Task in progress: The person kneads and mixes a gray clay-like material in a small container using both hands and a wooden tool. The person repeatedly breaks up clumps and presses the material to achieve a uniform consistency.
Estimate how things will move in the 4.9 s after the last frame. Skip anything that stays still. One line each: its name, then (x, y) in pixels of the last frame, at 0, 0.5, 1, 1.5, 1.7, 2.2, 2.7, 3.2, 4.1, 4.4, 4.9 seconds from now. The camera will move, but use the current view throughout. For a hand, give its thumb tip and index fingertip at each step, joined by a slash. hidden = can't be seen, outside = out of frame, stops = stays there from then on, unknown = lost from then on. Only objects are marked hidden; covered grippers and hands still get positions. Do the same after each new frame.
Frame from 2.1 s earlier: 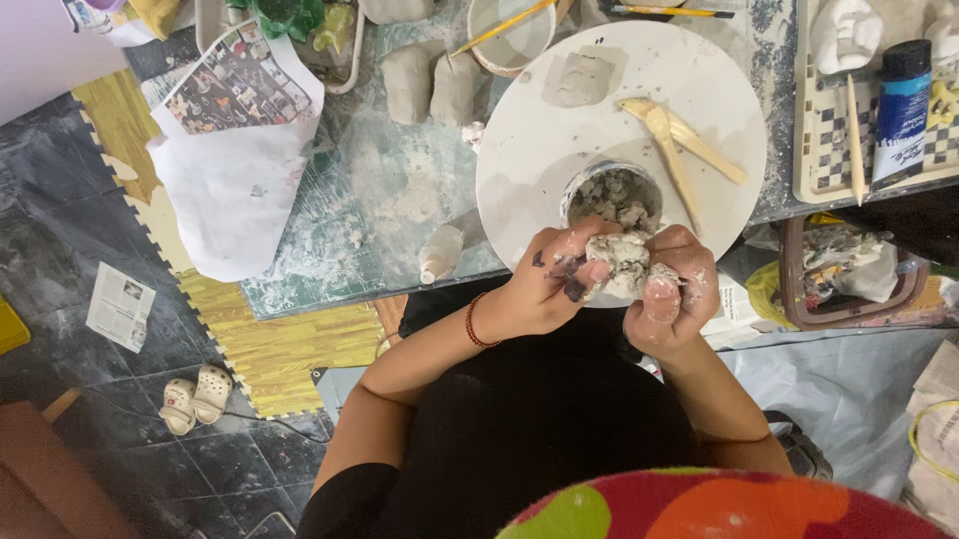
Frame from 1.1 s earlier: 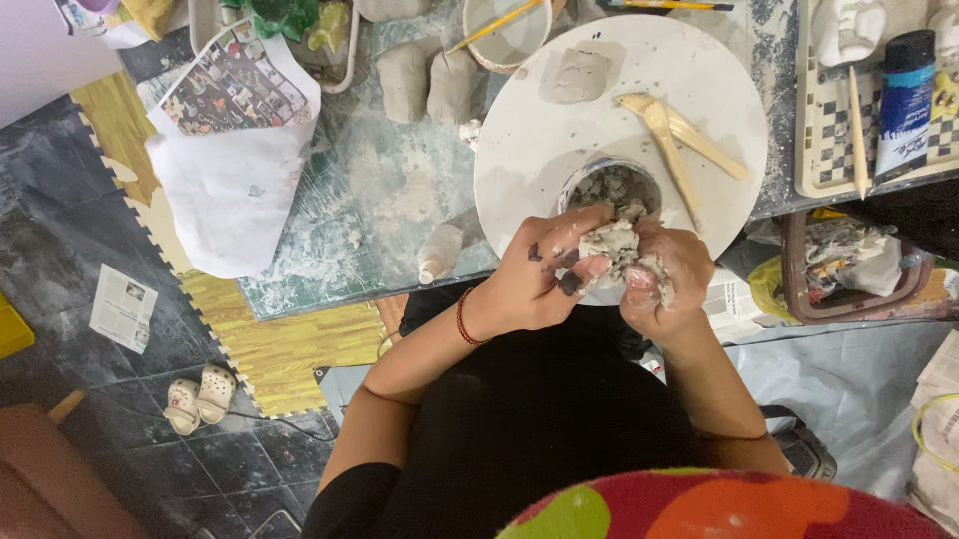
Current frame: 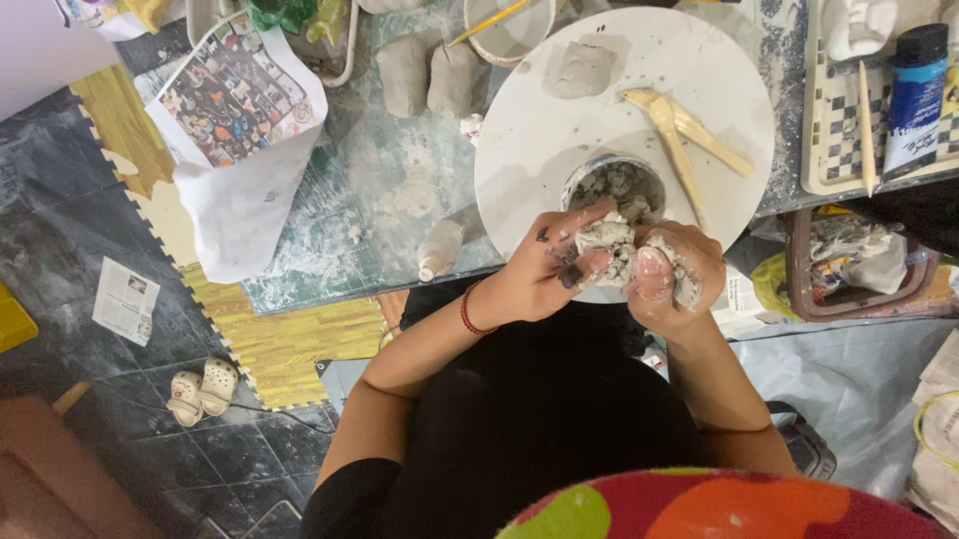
crumbly gray clay lump: (607, 247) (598, 245) (587, 228) (587, 224) (585, 221) (574, 218) (578, 215) (586, 210) (621, 227) (625, 231) (617, 210)
kneaded gray clay piece: hidden (661, 246) (657, 249) (658, 257) (665, 249) (671, 218) (674, 242) (657, 264) (644, 266) (644, 256) (659, 234)
left hand: (606, 257)/(616, 208) (596, 254)/(610, 211) (585, 239)/(596, 195) (586, 233)/(597, 193) (581, 231)/(589, 186) (572, 230)/(578, 184) (574, 227)/(577, 182) (581, 224)/(580, 175) (625, 263)/(605, 230) (625, 264)/(594, 235) (620, 238)/(632, 175)
right hand: (643, 251)/(638, 257) (640, 262)/(635, 231) (682, 250)/(634, 269) (661, 266)/(650, 244) (716, 268)/(631, 277) (685, 236)/(640, 229) (671, 262)/(641, 253) (646, 273)/(629, 266) (647, 270)/(660, 282) (635, 262)/(618, 264) (652, 241)/(667, 198)

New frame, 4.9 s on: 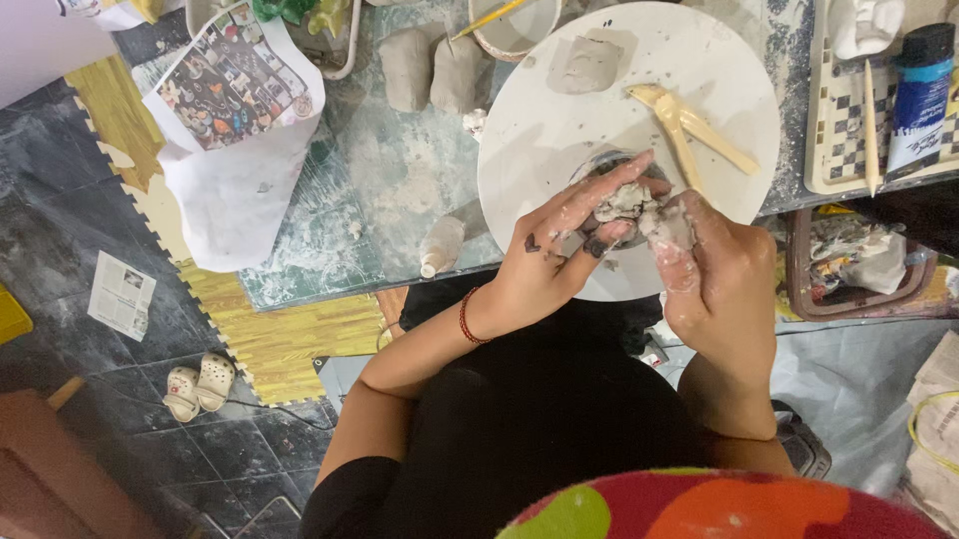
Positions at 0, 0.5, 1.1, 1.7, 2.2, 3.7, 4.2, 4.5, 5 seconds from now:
crumbly gray clay lump: (623, 202) (629, 203) (596, 180) (605, 189) (582, 173) (596, 173) stops
kneaded gray clay piece: (665, 228) (660, 235) (683, 218) (714, 231) (737, 220) (669, 241) (646, 270) (628, 268) (618, 264)
left hand: (626, 231)/(640, 167) (621, 236)/(620, 153) (603, 211)/(609, 148) (617, 215)/(632, 153) (597, 206)/(596, 136) (608, 199)/(604, 136) (603, 204)/(601, 143) (609, 202)/(607, 141) (603, 198)/(599, 139)
right hand: (658, 235)/(673, 191) (637, 220)/(654, 214) (677, 228)/(664, 223) (719, 229)/(696, 223) (760, 239)/(707, 211) (685, 227)/(662, 241) (631, 275)/(645, 251) (614, 275)/(637, 254) (620, 263)/(634, 261)

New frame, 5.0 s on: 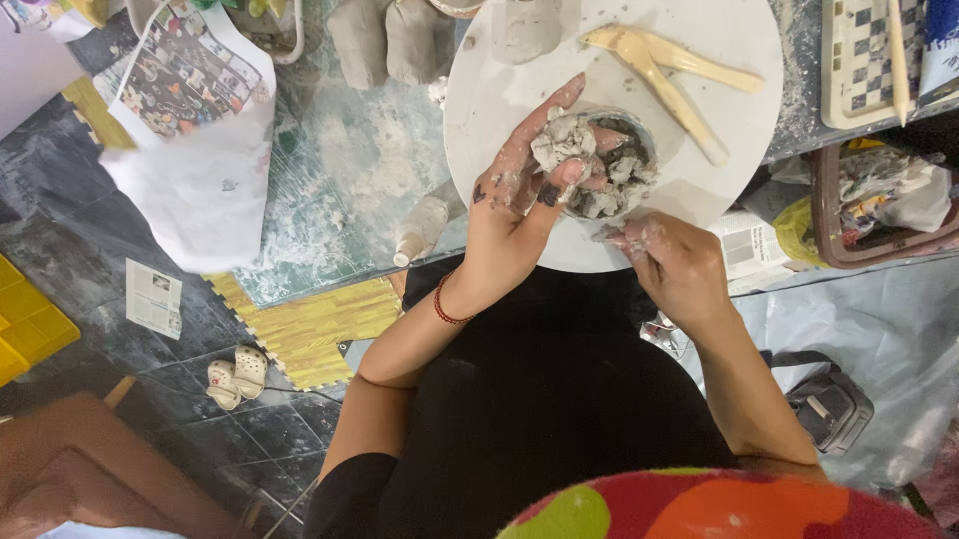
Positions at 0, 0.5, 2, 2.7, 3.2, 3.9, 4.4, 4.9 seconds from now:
crumbly gray clay lump: (565, 141) (541, 137) (542, 157) (517, 135) (534, 110) stops
kneaded gray clay piece: (614, 235) (619, 231) hidden (707, 188) (689, 248) (623, 220) (623, 225) (625, 227)
left hand: (578, 171)/(566, 103) (557, 161)/(546, 90) (545, 188)/(567, 112) (528, 170)/(519, 93) (567, 221)/(574, 163) (608, 237)/(617, 196) (615, 242)/(622, 221) (612, 254)/(628, 200)
right hand: (617, 234)/(632, 232) (637, 247)/(646, 220) (623, 251)/(663, 209) (700, 210)/(703, 172) (674, 239)/(680, 211) (615, 250)/(610, 210) (637, 226)/(641, 200) (641, 225)/(646, 214)

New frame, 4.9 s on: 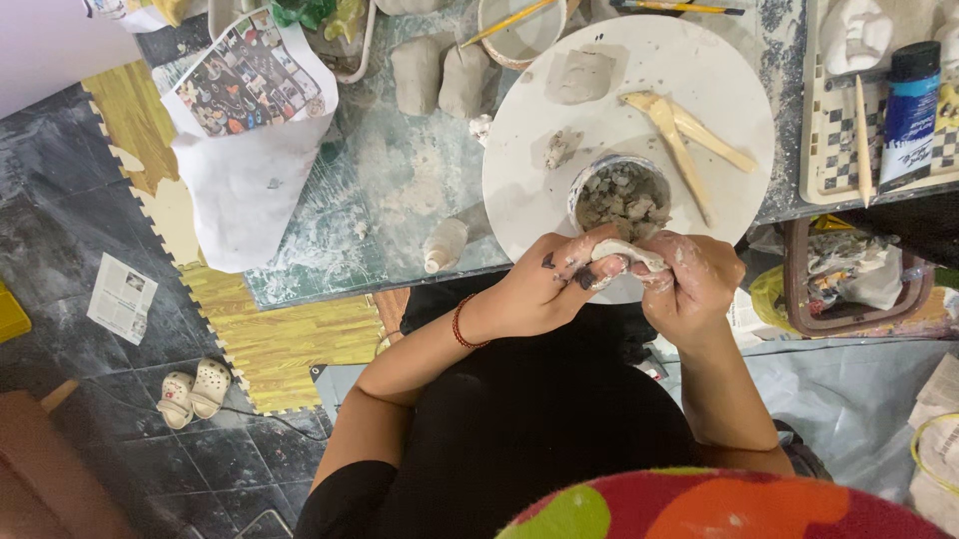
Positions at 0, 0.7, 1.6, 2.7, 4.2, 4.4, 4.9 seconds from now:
kneaded gray clay piece: (628, 255) (610, 243) (613, 229) (617, 246) (634, 257) (628, 250) (625, 259)
left hand: (617, 275)/(634, 230) (600, 247)/(615, 223) (591, 227)/(607, 230) (615, 256)/(625, 251) (633, 245)/(632, 236) (626, 235)/(621, 228) (629, 263)/(630, 243)
right hand: (641, 255)/(644, 248) (626, 268)/(621, 246) (654, 247)/(658, 239) (624, 261)/(665, 257) (630, 280)/(645, 255) (629, 275)/(640, 250) (630, 279)/(651, 260)

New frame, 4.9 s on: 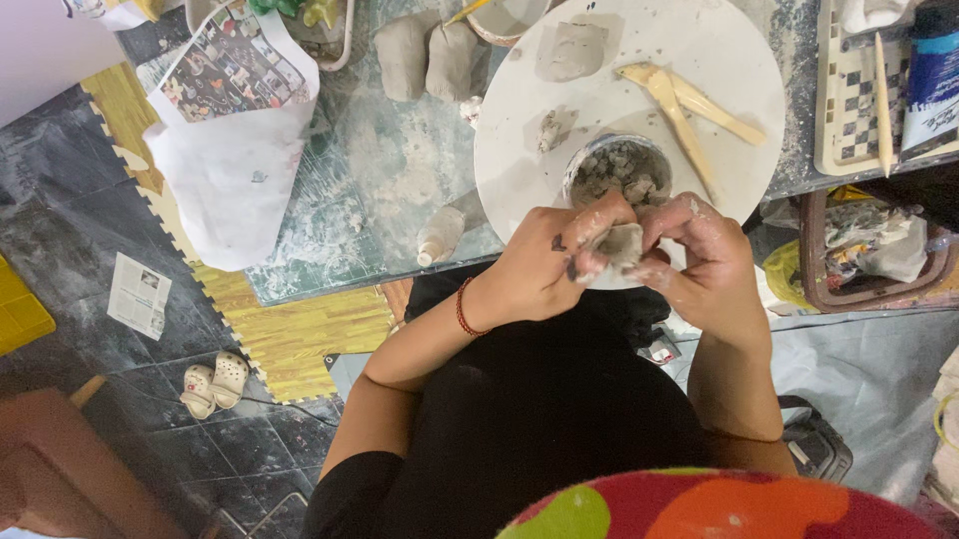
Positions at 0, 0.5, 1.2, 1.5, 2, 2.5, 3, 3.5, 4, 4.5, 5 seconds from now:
crumbly gray clay lump: (554, 127) (554, 127) (554, 127) (554, 127) (532, 148) (532, 158) (589, 232) (620, 251) (596, 263) (600, 268) (582, 259)
kneaded gray clay piece: (619, 247) (619, 237) (637, 272) (630, 278) (601, 245) stops
left hand: (623, 252)/(626, 229) (605, 255)/(627, 215) (624, 298)/(657, 225) (585, 255)/(603, 227) (530, 165)/(545, 113) (534, 164)/(528, 143) (587, 227)/(598, 199) (611, 282)/(629, 221) (561, 263)/(602, 241) (595, 273)/(603, 256) (575, 282)/(591, 241)
right hand: (628, 266)/(650, 245) (607, 282)/(640, 231) (608, 287)/(660, 252) (614, 295)/(655, 264) (621, 264)/(639, 248) (681, 225)/(693, 226) (587, 268)/(640, 212) (582, 280)/(635, 206) (560, 287)/(616, 239) (593, 276)/(614, 238) (603, 277)/(626, 252)

